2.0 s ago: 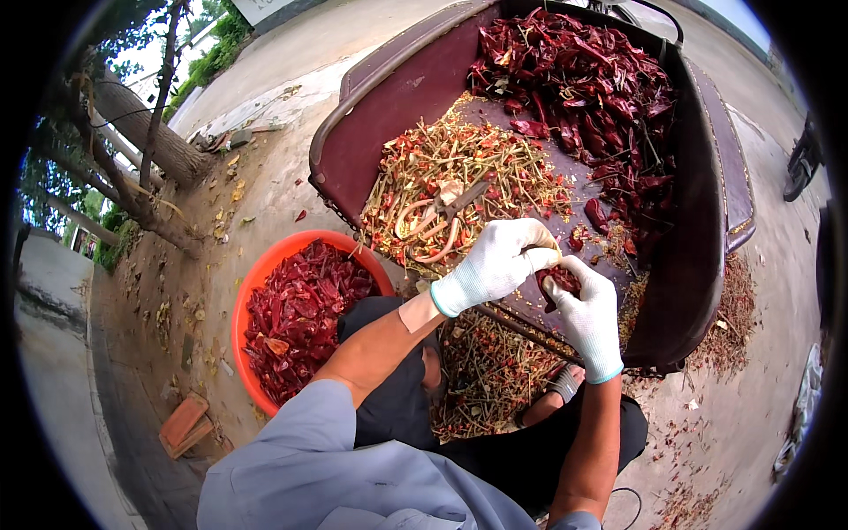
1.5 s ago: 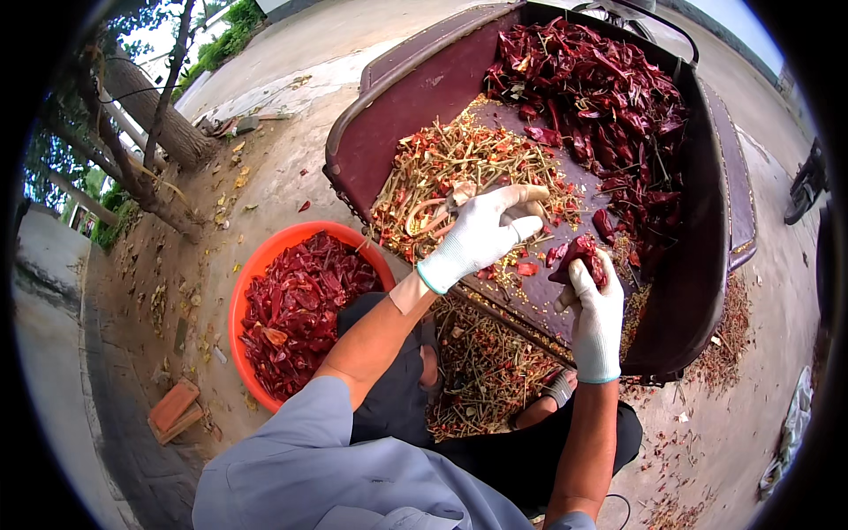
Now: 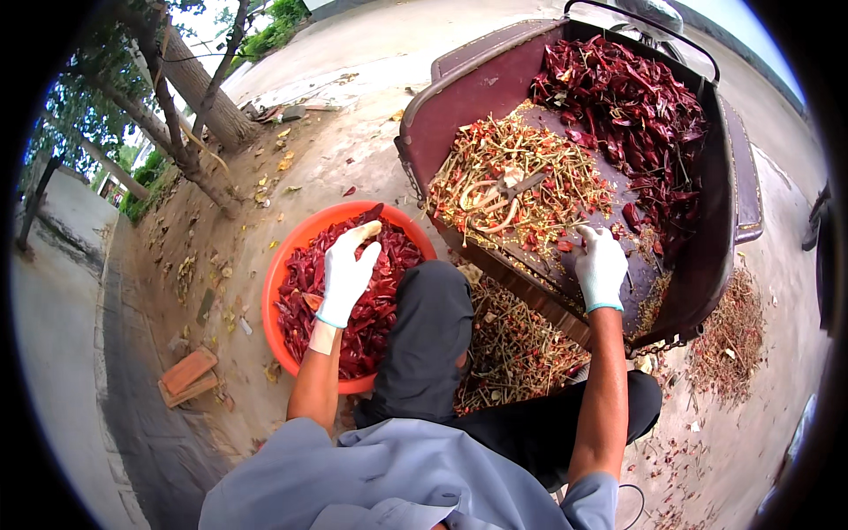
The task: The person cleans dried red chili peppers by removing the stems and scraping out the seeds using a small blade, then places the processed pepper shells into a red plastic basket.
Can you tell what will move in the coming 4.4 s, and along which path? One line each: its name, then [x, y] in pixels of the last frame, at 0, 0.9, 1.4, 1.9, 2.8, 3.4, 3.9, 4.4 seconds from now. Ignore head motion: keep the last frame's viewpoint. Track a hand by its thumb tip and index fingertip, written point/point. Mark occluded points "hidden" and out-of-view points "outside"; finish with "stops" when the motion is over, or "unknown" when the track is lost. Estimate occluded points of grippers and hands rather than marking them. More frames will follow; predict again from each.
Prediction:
handful of dried red chilies: [368, 216] [387, 210] stops
bunch of dried red chilies: hidden hidden hidden hidden [564, 233] [548, 237] [582, 229] [550, 235]
left hand: [376, 246]/[376, 226] [566, 204]/[574, 194] [563, 209]/[572, 202] [547, 196]/[554, 189] [556, 208]/[584, 218] [546, 203]/[562, 218] [591, 231]/[593, 218] [554, 207]/[562, 214]
right hand: [579, 246]/[581, 231] [597, 250]/[608, 234] [626, 258]/[625, 242] [602, 256]/[605, 250] [562, 238]/[567, 219] [638, 223]/[647, 215] [603, 233]/[600, 227] [658, 243]/[672, 232]

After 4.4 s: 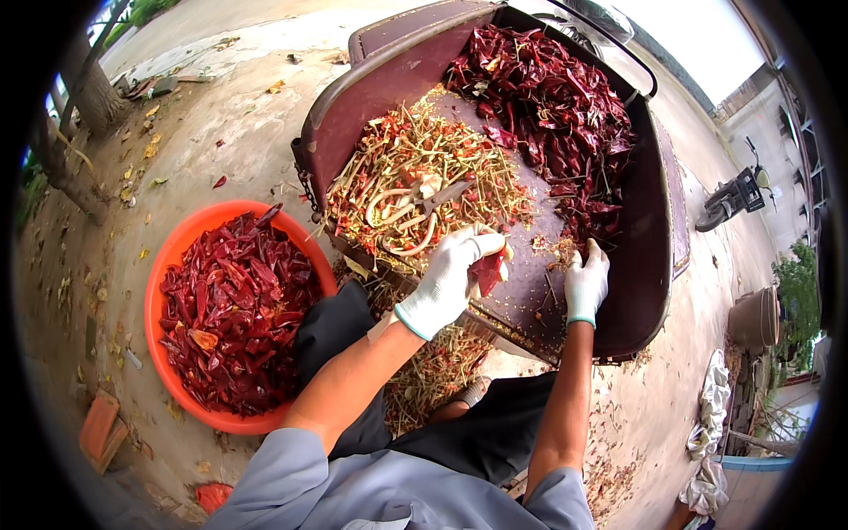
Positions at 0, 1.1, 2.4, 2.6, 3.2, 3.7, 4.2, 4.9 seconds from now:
bunch of dried red chilies: [488, 270] [494, 260] [520, 289] [521, 293] [505, 271] [508, 271] [518, 297] [513, 300]
left hand: [494, 239]/[502, 247] [516, 248]/[522, 262] [523, 290]/[520, 275] [523, 294]/[522, 282] [521, 262]/[518, 261] [521, 277]/[514, 263] [525, 308]/[530, 284] [515, 308]/[515, 291]
right hand: [575, 253]/[588, 242] [547, 244]/[555, 235] [537, 287]/[542, 274] [543, 282]/[540, 278] [517, 302]/[528, 286] [524, 301]/[532, 290] [532, 310]/[533, 298] [527, 307]/[531, 303]

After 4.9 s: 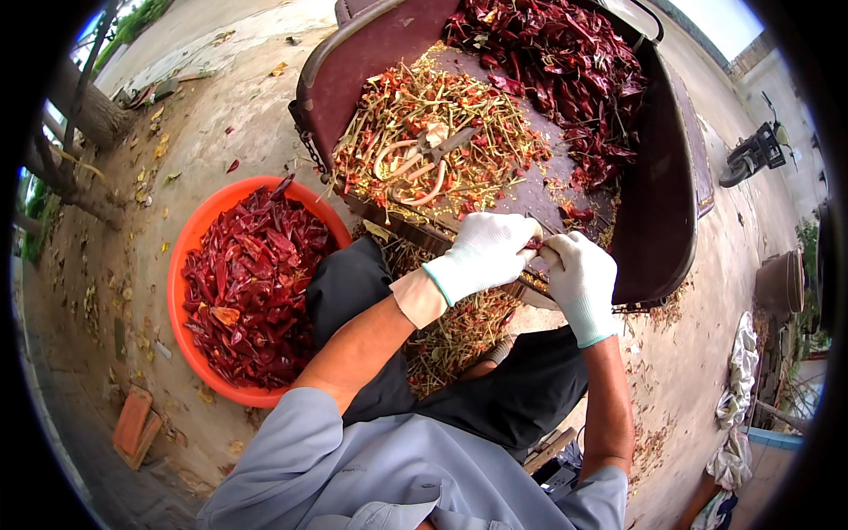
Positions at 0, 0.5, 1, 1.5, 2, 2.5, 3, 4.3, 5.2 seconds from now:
bunch of dried red chilies: [533, 245] [535, 266] [507, 215] [515, 220] [534, 227] [535, 241] [527, 226] [530, 260] [334, 303]
left hand: [535, 254]/[534, 236] [531, 269]/[533, 257] [524, 223]/[533, 211] [539, 223]/[540, 212] [551, 250]/[549, 218] [540, 246]/[541, 229] [544, 244]/[543, 226] [539, 278]/[544, 255] [340, 309]/[316, 265]
right hand: [548, 252]/[551, 248] [550, 271]/[551, 269] [569, 249]/[566, 236] [581, 220]/[587, 218] [553, 237]/[560, 223] [555, 247]/[562, 231] [580, 241]/[574, 231] [554, 268]/[559, 249] [337, 319]/[336, 276]

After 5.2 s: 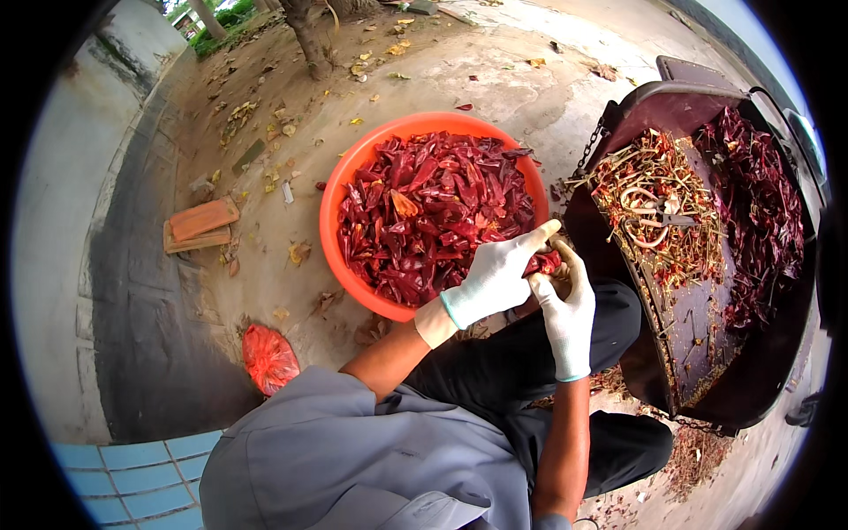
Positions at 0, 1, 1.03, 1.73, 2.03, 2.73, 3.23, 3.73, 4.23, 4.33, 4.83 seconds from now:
scissors with tan handles: [659, 219] [659, 219] [659, 219] [659, 219] [659, 219] [659, 219] [659, 219] [650, 214] [682, 191] [704, 202] [701, 283]
dried red chili pepper: hidden [510, 233] [508, 233] [544, 255] [580, 277] [609, 313] [682, 307] [722, 305] [729, 311] stops
left hand: [537, 272]/[556, 223] [436, 191]/[435, 173] [433, 188]/[432, 170] [539, 234]/[548, 212] [579, 258]/[589, 236] [603, 299]/[621, 292] [662, 275]/[671, 270] [634, 223]/[637, 205] [673, 221]/[679, 195] [697, 240]/[704, 212] [707, 301]/[705, 286]
right hand: [535, 276]/[557, 244] [514, 238]/[521, 232] [512, 237]/[517, 230] [545, 254]/[531, 248] [581, 277]/[565, 271] [632, 309]/[616, 301] [691, 303]/[683, 298] [736, 304]/[725, 300] [740, 311]/[737, 305] [742, 310]/[740, 301] [726, 305]/[726, 294]

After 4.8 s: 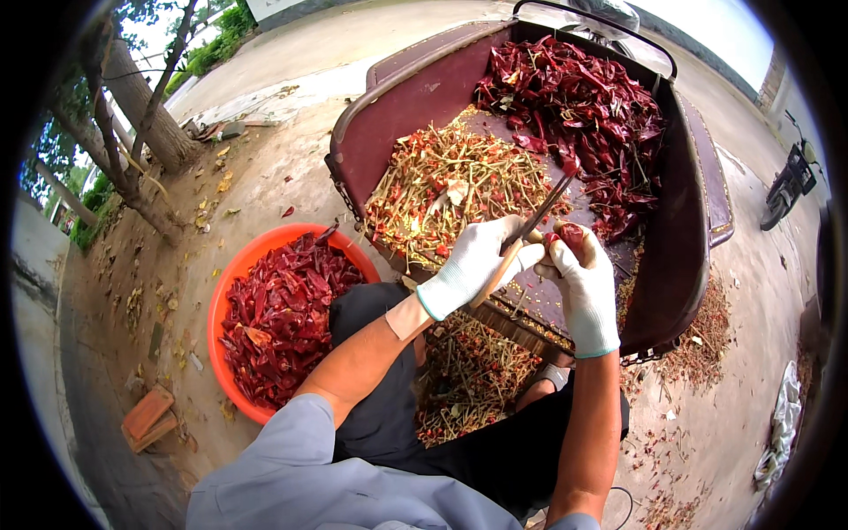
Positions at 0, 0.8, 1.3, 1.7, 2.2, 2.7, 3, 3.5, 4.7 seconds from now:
scissors with tan handles: [517, 241] [513, 266] [522, 266] [525, 270] [523, 278] [530, 279] [505, 237] [512, 259] [520, 275]
dried red chili pepper: [568, 240] [594, 241] [605, 239] [612, 244] [604, 252] [605, 256] [555, 272] [576, 265] [540, 298]
left hand: [537, 252]/[530, 238] [519, 279]/[517, 259] [514, 279]/[522, 254] [514, 284]/[524, 258] [514, 292]/[521, 270] [515, 292]/[529, 269] [522, 234]/[526, 227] [534, 272]/[533, 251] [533, 287]/[522, 275]
right hand: [557, 240]/[555, 228] [588, 244]/[585, 230] [600, 242]/[598, 233] [608, 247]/[608, 237] [594, 251]/[592, 250] [596, 257]/[593, 250] [549, 266]/[546, 264] [567, 265]/[561, 251] [534, 304]/[536, 285]

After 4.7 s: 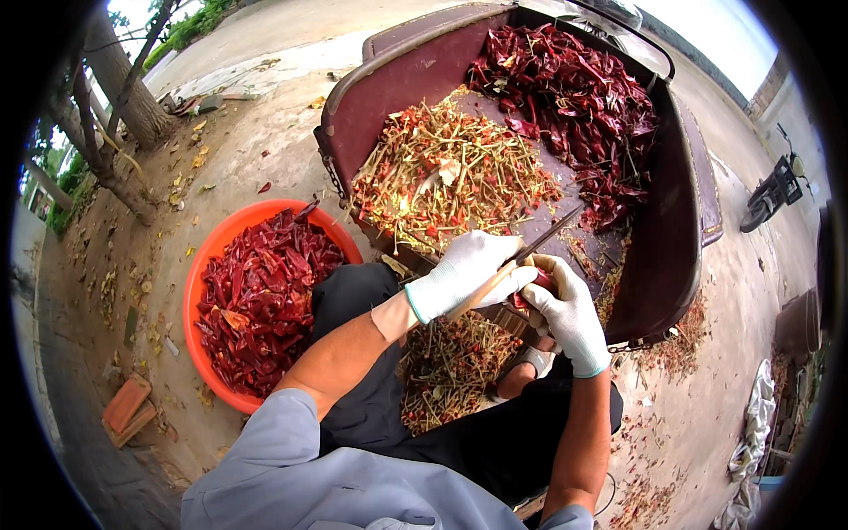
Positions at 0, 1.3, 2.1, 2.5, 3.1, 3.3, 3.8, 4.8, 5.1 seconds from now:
scissors with tan handles: [517, 261] [511, 282] [512, 256] [506, 261] [511, 301] [506, 322] [472, 366] [450, 176] [431, 181]
dried red chili pepper: [534, 285] [590, 270] [584, 268] [570, 292] [553, 321] [531, 342] [522, 371] [553, 284] [492, 266]
left hand: [529, 273]/[517, 260] [510, 294]/[520, 273] [540, 267]/[543, 266] [533, 271]/[531, 254] [541, 310]/[545, 288] [532, 321]/[527, 307] [485, 377]/[486, 373] [443, 185]/[446, 172] [497, 289]/[502, 251]
right hand: [529, 291]/[530, 272] [596, 265]/[590, 262] [590, 273]/[576, 258] [580, 290]/[572, 280] [563, 313]/[555, 303] [539, 332]/[534, 320] [533, 377]/[524, 329] [563, 283]/[551, 271] [504, 269]/[496, 269]

